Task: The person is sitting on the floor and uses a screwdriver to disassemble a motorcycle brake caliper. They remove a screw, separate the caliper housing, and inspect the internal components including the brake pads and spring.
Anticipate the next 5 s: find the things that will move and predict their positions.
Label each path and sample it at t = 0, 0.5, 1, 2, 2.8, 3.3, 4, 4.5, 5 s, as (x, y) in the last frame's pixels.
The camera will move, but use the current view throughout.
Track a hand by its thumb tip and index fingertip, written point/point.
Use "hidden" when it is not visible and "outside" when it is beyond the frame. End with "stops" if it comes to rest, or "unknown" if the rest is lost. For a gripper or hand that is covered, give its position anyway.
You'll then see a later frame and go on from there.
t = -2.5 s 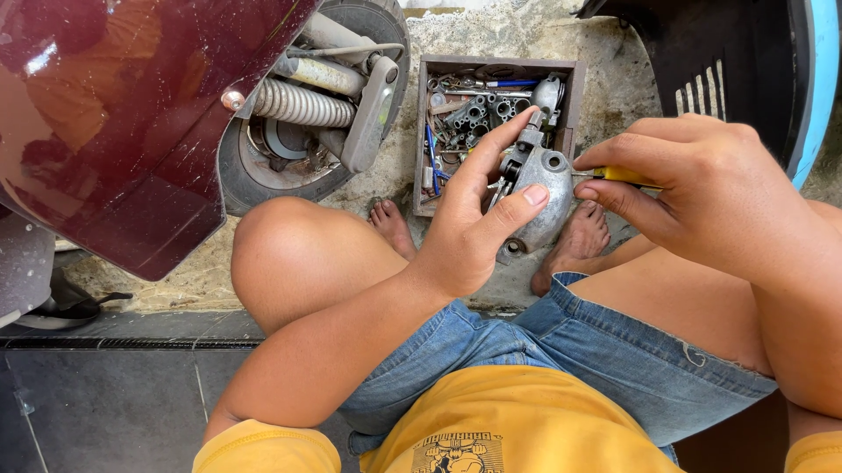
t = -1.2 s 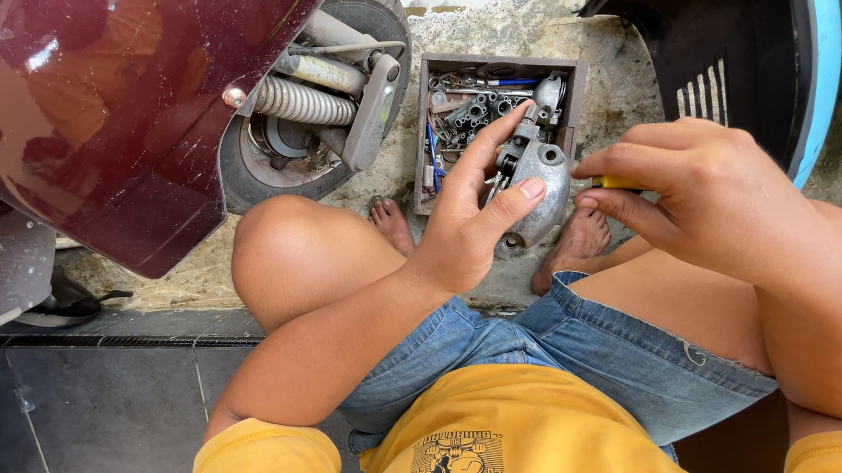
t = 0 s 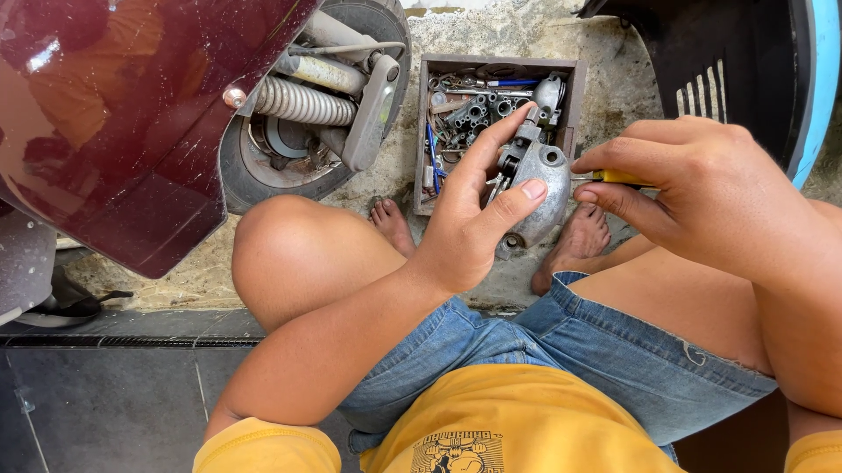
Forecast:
yellow utility knife: (624, 177) (625, 186) (625, 188) (624, 181) (622, 178) (616, 170) (606, 180) stops

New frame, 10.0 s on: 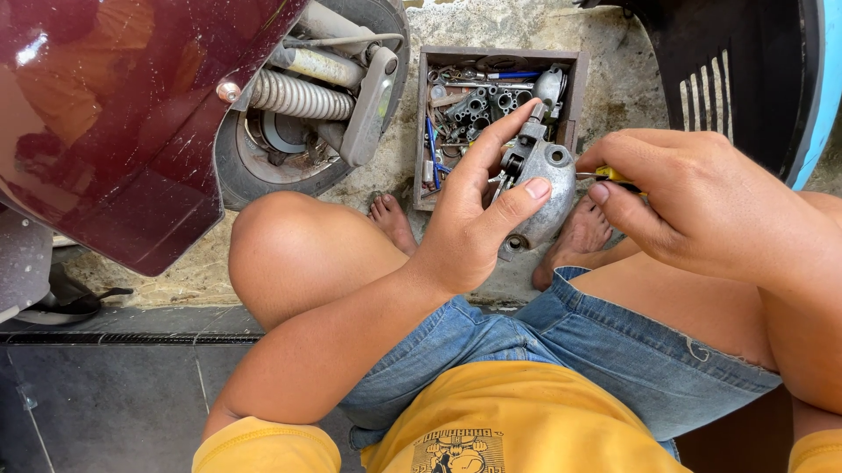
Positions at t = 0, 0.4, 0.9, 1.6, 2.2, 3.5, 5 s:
right hand: (608, 195)/(592, 168) (596, 186)/(586, 156) (595, 187)/(604, 174) (593, 189)/(596, 169) (593, 186)/(589, 162) (589, 189)/(592, 170) (586, 188)/(591, 166)

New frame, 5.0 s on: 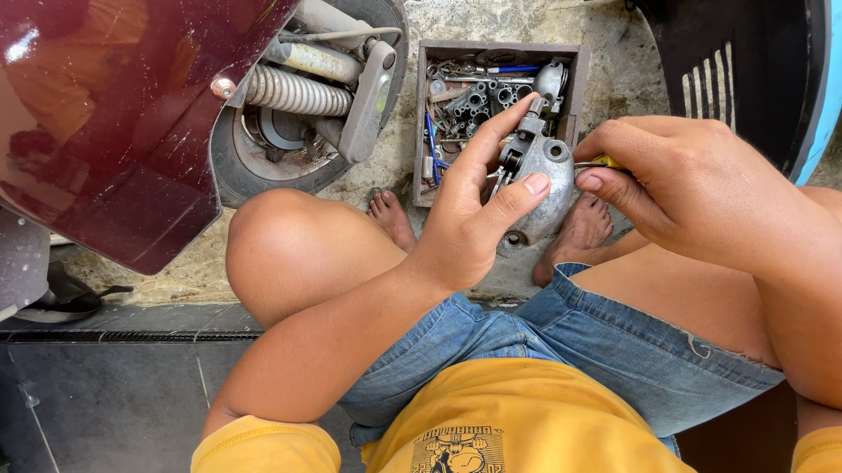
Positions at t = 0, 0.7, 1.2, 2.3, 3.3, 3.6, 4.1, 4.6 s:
gray metal caliper housing: (537, 180) (538, 180) (539, 180) (537, 179) (533, 178) (530, 180) (549, 157) (531, 81)
yellow utility knife: (606, 162) (608, 163) (609, 164) (605, 172) (601, 178) (601, 163) (641, 133) (647, 61)
left hand: (535, 186)/(535, 103) (536, 185)/(537, 103) (536, 185)/(537, 103) (533, 181)/(538, 101) (529, 182)/(532, 100) (525, 182)/(529, 104) (544, 158)/(553, 57) (500, 76)/outside
right hand: (586, 184)/(591, 162) (588, 185)/(593, 165) (589, 185)/(591, 166) (589, 193)/(591, 177) (584, 197)/(594, 187) (584, 181)/(588, 172) (608, 149)/(612, 135) (580, 78)/(599, 46)

